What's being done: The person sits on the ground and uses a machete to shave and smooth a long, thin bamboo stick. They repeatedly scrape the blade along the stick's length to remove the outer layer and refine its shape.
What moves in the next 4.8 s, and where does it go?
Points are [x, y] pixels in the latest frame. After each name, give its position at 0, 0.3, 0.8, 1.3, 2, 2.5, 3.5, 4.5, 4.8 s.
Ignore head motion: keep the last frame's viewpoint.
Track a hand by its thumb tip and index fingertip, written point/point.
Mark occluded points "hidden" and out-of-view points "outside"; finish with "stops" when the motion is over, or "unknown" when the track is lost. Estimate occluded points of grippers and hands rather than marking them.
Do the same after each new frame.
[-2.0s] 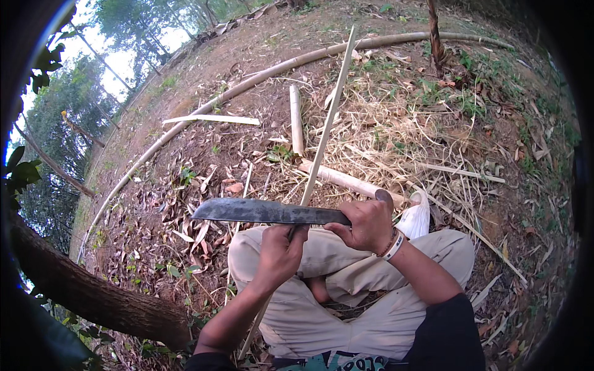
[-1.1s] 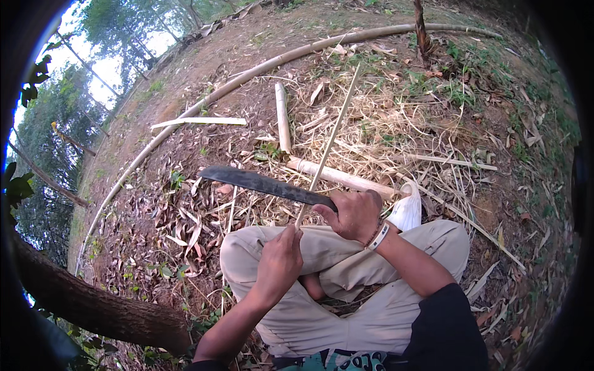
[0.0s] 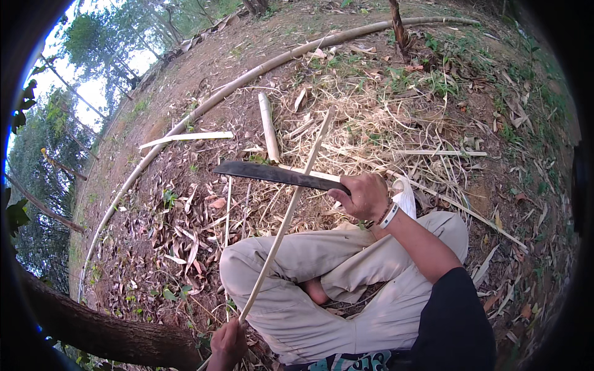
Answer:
machete with dark blade and wooden handle: [302, 180] [307, 177] [303, 178] [357, 123] [428, 110] [404, 117] [495, 155] [358, 155] [350, 167]
long thin bamboo stick: [278, 241] [277, 243] [273, 247] [294, 253] [290, 201] [279, 193] [328, 107] [249, 215] [238, 219]
left hand: [244, 325]/[239, 320] [237, 329]/[235, 328] [230, 335]/[229, 334] [225, 335]/[224, 333] [216, 258]/[211, 261] [213, 224]/[211, 218] [396, 122]/[389, 124] [314, 178]/[310, 177] [296, 182]/[292, 184]
right hand: [337, 178]/[354, 184] [339, 177]/[356, 184] [336, 182]/[355, 186] [363, 144]/[354, 167] [400, 128]/[399, 129] [385, 133]/[385, 139] [520, 147]/[516, 142] [344, 164]/[344, 168] [350, 191]/[356, 180]

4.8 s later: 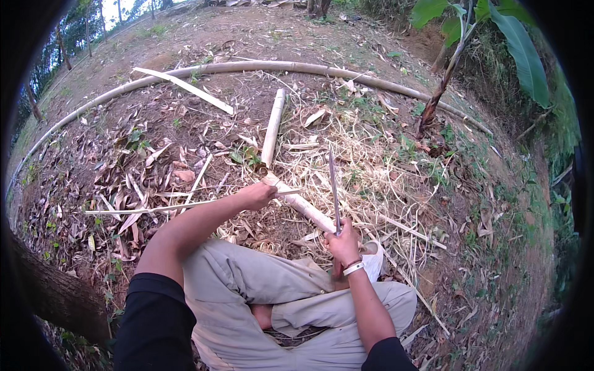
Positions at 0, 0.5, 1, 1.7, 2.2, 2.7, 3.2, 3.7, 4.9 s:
machete with dark blade and wooden handle: [336, 209] [299, 197] [297, 191] [313, 177] [299, 183] [329, 142] [306, 205] [301, 208] [297, 207]
long thin bamboo stick: [200, 204] [189, 206] [194, 207] [196, 209] [187, 205] [179, 206] [184, 204] [180, 207] [183, 211]
left hand: [276, 196]/[270, 196] [265, 199]/[263, 198] [269, 200]/[269, 199] [272, 199]/[271, 197] [260, 190]/[256, 191] [257, 191]/[256, 192] [263, 189]/[261, 189] [260, 191]/[260, 189] [259, 193]/[258, 193]
right hand: [326, 231]/[335, 223] [303, 224]/[310, 218] [302, 219]/[308, 214] [308, 208]/[313, 206] [302, 206]/[306, 209] [326, 188]/[326, 188] [312, 225]/[312, 230] [313, 230]/[316, 230] [309, 225]/[313, 225]

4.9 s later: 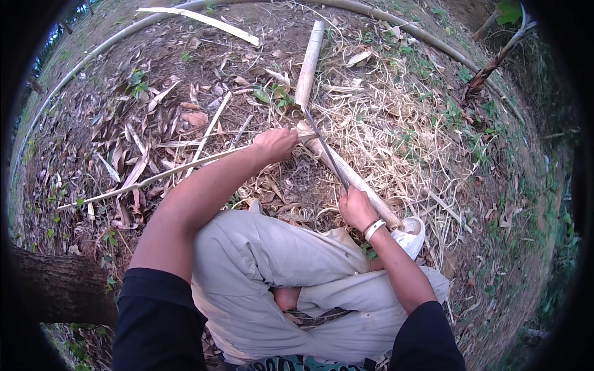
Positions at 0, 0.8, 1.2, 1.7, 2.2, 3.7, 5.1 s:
machete with dark blade and wooden handle: [333, 164] [342, 164] [335, 165] [399, 137] [379, 119] [345, 165] [374, 120]
long thin bamboo stick: [190, 165] [193, 173] [188, 172] [192, 171] [190, 172] [202, 173] [203, 176]
right hand: [346, 189]/[350, 188] [350, 189]/[350, 196] [348, 191]/[350, 192] [365, 178]/[363, 176] [373, 168]/[370, 162] [356, 198]/[354, 194] [361, 166]/[357, 168]

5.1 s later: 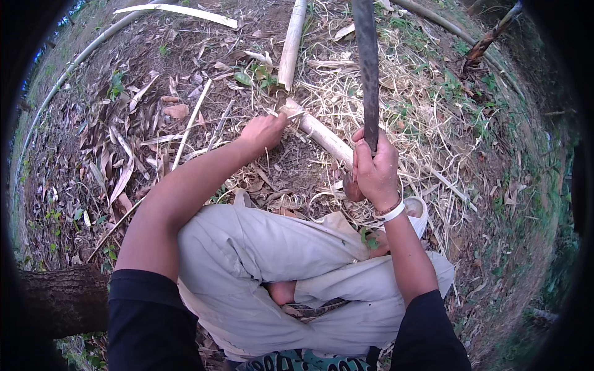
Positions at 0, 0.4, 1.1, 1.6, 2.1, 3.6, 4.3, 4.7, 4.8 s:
machete with dark blade and wooden handle: [370, 93] [323, 143] [405, 128] [487, 164] [476, 158] [402, 121] [355, 153] [350, 151] [312, 188]
long thin bamboo stick: [190, 167] [185, 165] [188, 154] [256, 202] [267, 244] [290, 231] [256, 232] [245, 229] [243, 224]
left hand: [278, 125]/[277, 119] [285, 123]/[275, 122] [315, 117]/[307, 111] [378, 199]/[408, 138] [192, 303]/[177, 268] [260, 259]/[266, 272] [223, 288]/[223, 305] [205, 308]/[207, 321] [201, 310]/[203, 323]
right hand: [358, 146]/[354, 147] [333, 167]/[336, 169] [389, 151]/[387, 156] [464, 177]/[460, 177] [463, 159]/[458, 160] [401, 177]/[394, 188] [375, 191]/[377, 195] [377, 197]/[379, 198] [366, 202]/[372, 201]

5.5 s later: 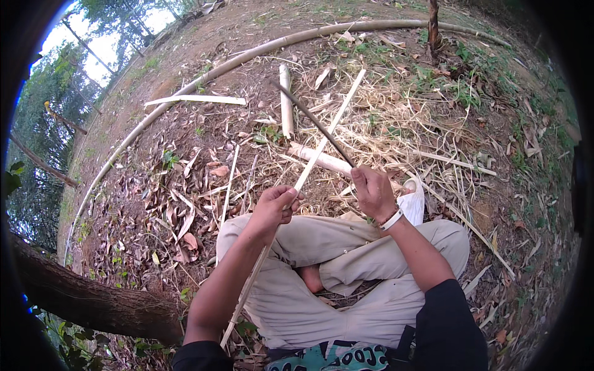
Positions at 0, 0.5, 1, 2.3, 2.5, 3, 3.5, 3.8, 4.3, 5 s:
machete with dark blade and wooden handle: [327, 134] [295, 204] [306, 181] [295, 196] [309, 174] [314, 167] [299, 197] [306, 183] [319, 153] [290, 179]
long thin bamboo stick: [292, 197] [298, 202] [290, 211] [299, 191] [299, 204] [289, 207] [285, 209] [284, 215] [280, 224] [303, 169]
left hand: [295, 191]/[297, 199] [295, 206]/[298, 218] [284, 220]/[284, 235] [294, 206]/[296, 221] [296, 211]/[297, 226] [284, 223]/[285, 239] [268, 247]/[270, 262] [260, 264]/[262, 280] [253, 281]/[255, 295] [298, 185]/[301, 196]
right hand: [352, 171]/[359, 183] [323, 208]/[343, 209] [328, 201]/[346, 206] [319, 212]/[342, 211] [329, 197]/[346, 201] [335, 189]/[351, 191] [336, 188]/[351, 192] [342, 181]/[357, 186] [349, 172]/[360, 179] [318, 192]/[337, 193]

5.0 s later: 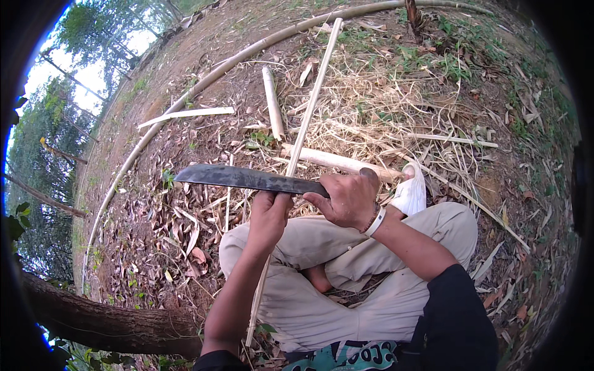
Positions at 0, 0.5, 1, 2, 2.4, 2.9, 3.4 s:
machete with dark blade and wooden handle: [278, 184] [292, 187] [292, 180] [312, 143] [298, 164] [337, 137] [373, 82]
long thin bamboo stick: [291, 172] [289, 200] [292, 206] [279, 225] [276, 222] [272, 236] [241, 232]
left hand: [288, 189]/[292, 199] [286, 218]/[288, 234] [289, 228]/[292, 242] [264, 276]/[267, 289] [257, 290]/[260, 302] [248, 299]/[250, 310] [237, 296]/[242, 308]
right hand: [308, 194]/[329, 191] [319, 195]/[342, 190] [325, 183]/[343, 184] [336, 167]/[354, 169] [330, 183]/[348, 179] [348, 151]/[364, 160] [384, 114]/[388, 143]

